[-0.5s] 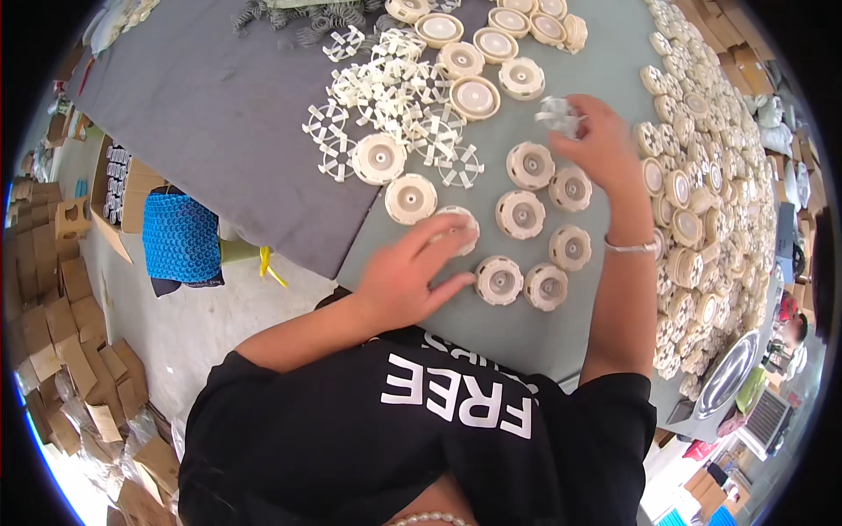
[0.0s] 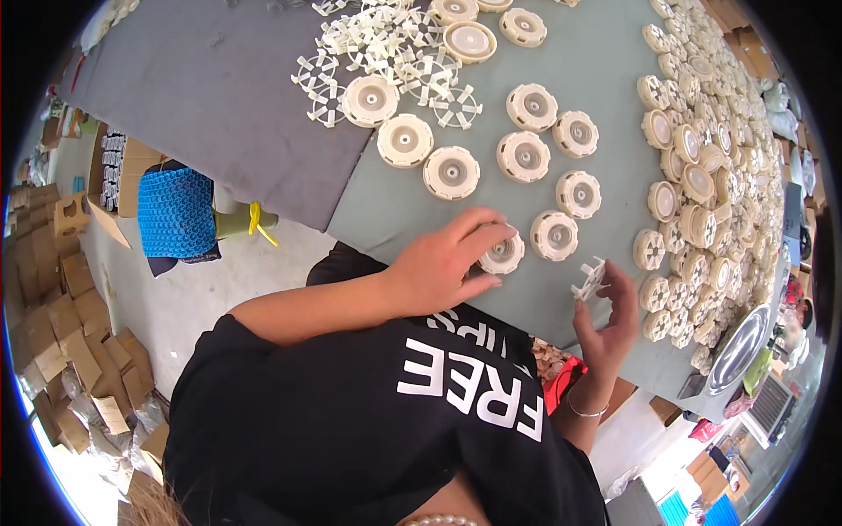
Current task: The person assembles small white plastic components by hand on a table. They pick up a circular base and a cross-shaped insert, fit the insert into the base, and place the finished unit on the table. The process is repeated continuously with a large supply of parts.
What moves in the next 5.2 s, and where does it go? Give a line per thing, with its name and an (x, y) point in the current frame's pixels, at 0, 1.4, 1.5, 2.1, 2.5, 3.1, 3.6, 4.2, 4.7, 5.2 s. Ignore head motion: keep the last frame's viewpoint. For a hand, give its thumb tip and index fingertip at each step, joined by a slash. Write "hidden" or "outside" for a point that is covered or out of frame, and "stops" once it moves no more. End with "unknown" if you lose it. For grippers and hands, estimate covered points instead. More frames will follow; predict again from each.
cream circular base: (451, 172) (463, 207) (460, 207) (508, 254) (509, 254) (642, 239) hidden hidden hidden hidden
cream circular base: (554, 235) (554, 235) (554, 235) (554, 235) (554, 235) (554, 235) (535, 239) (507, 249) (510, 247) (479, 242)
white spoked plastic insert: hidden hidden hidden (589, 282) (522, 267) (642, 253) hidden hidden hidden hidden
left hand: (490, 280)/(507, 237) (460, 237)/(477, 184) (458, 240)/(475, 187) (488, 283)/(524, 238) (490, 265)/(514, 222) (500, 257)/(516, 205) (524, 268)/(549, 224) (494, 280)/(519, 235) (498, 276)/(525, 226) (469, 274)/(488, 219)
right hand: (582, 306)/(606, 264) (466, 131)/(458, 103) (463, 129)/(456, 103) (587, 289)/(613, 265) (517, 292)/(546, 250) (618, 261)/(655, 237) (649, 158)/(648, 155) (596, 241)/(593, 226) (550, 264)/(558, 244) (485, 172)/(485, 153)

